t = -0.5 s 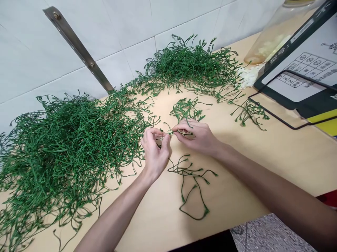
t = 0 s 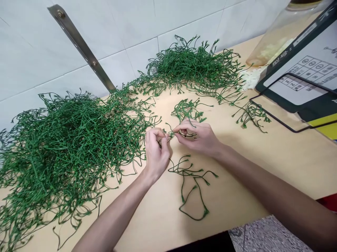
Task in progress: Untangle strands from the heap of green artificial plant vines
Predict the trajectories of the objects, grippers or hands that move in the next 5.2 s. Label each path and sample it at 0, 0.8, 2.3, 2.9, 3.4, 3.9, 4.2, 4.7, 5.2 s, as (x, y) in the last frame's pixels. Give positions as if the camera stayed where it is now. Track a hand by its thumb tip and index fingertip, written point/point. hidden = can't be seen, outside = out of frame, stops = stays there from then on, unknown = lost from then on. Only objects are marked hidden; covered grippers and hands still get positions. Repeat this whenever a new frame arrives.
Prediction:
green vine sprig: (173, 134) (173, 134) (176, 136) (175, 132) (176, 134) (175, 135) (176, 135) (181, 134) (179, 143)
left hand: (165, 136)/(163, 138) (172, 138)/(168, 125) (174, 139)/(171, 132) (166, 132)/(163, 125) (174, 135)/(156, 124) (172, 133)/(164, 133) stops
right hand: (177, 132)/(174, 134) (176, 131)/(177, 124) (175, 135)/(180, 128) (174, 134)/(180, 129) (175, 133)/(181, 127) (176, 136)/(178, 136) (175, 138)/(177, 134) (175, 139)/(178, 139) (176, 149)/(181, 153)

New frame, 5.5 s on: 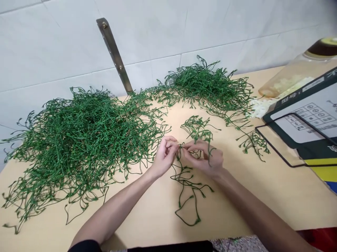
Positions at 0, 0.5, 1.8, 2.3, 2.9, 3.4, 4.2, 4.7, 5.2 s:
green vine sprig: (187, 148) (184, 146) (193, 141) (192, 140) (199, 139) (196, 140) (277, 148) hidden hidden
branched green vine strands: (189, 183) (189, 183) (189, 183) (189, 180) (184, 168) (174, 154) hidden hidden hidden
short V-shaped green vine strand: (186, 219) (186, 219) (186, 219) (186, 219) (186, 219) (186, 219) (170, 151) hidden hidden
left hand: (178, 145)/(176, 142) (177, 146)/(178, 148) (183, 155)/(187, 151) (180, 151)/(184, 146) (188, 163)/(187, 161) (202, 197)/(198, 179) (164, 144)/(170, 142) (185, 155)/(187, 149) (168, 143)/(171, 138)
right hand: (184, 151)/(186, 153) (184, 146)/(191, 144) (193, 134)/(193, 131) (193, 135)/(195, 127) (202, 131)/(202, 122) (197, 137)/(196, 129) (271, 161)/(264, 158) unknown

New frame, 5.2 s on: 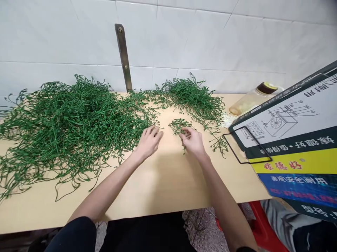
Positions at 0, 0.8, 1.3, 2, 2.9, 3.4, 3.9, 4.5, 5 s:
small tangled clump of green vines: (180, 127) (172, 130) (177, 143) (170, 138) (169, 142) (171, 146) (171, 147) stops
left hand: (159, 137)/(163, 134) (164, 131)/(164, 135) (171, 137)/(174, 142) (168, 132)/(158, 125) (173, 137)/(169, 129) (175, 142)/(175, 132) (176, 140)/(176, 135) (176, 140)/(171, 137) (172, 137)/(164, 126)
right hand: (179, 134)/(180, 130) (191, 125)/(185, 127) (179, 130)/(179, 129) (182, 131)/(184, 129) (184, 126)/(179, 131) (174, 135)/(176, 129) stops

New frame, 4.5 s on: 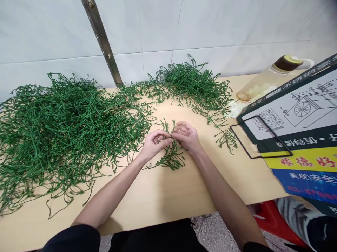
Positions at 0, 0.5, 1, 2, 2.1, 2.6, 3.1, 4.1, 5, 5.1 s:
small tangled clump of green vines: (171, 153) (170, 154) (170, 155) (169, 153) (169, 153) (162, 156) (162, 156) (162, 160) stops
left hand: (173, 141)/(168, 138) (169, 138)/(159, 125) (171, 139)/(160, 139) (169, 135)/(164, 134) (169, 135)/(164, 134) (171, 137)/(165, 136) (172, 138)/(166, 138) stops
right hand: (172, 136)/(178, 125) (173, 135)/(177, 132) (171, 137)/(174, 135) (170, 135)/(172, 133) stops

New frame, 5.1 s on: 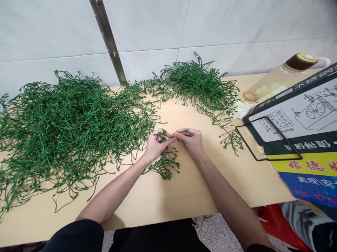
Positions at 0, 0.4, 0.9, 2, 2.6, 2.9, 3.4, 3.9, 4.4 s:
left hand: (178, 138)/(169, 139) (178, 141)/(169, 140) (180, 144)/(167, 137) (175, 137)/(173, 138) (174, 139)/(173, 142) (178, 141)/(173, 138) (177, 139)/(165, 139) (176, 138)/(167, 140) (176, 136)/(162, 137)
right hand: (173, 134)/(176, 132) (176, 130)/(181, 133) (176, 133)/(175, 124) (176, 131)/(179, 129) (175, 135)/(177, 126) (176, 133)/(178, 131) (173, 133)/(179, 132) (173, 131)/(181, 133) (174, 136)/(175, 131)

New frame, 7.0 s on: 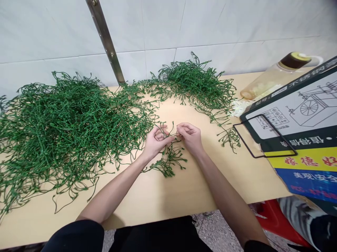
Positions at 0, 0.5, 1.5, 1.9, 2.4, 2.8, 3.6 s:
left hand: (175, 138)/(166, 128) (178, 143)/(171, 137) (167, 134)/(160, 129) (170, 136)/(165, 131) (174, 136)/(167, 136) (171, 133)/(164, 134) (174, 134)/(168, 136)
right hand: (176, 127)/(177, 127) (172, 134)/(173, 134) (174, 132)/(175, 135) (174, 132)/(176, 133) (171, 140)/(177, 134) (172, 137)/(175, 130) (171, 139)/(173, 136)

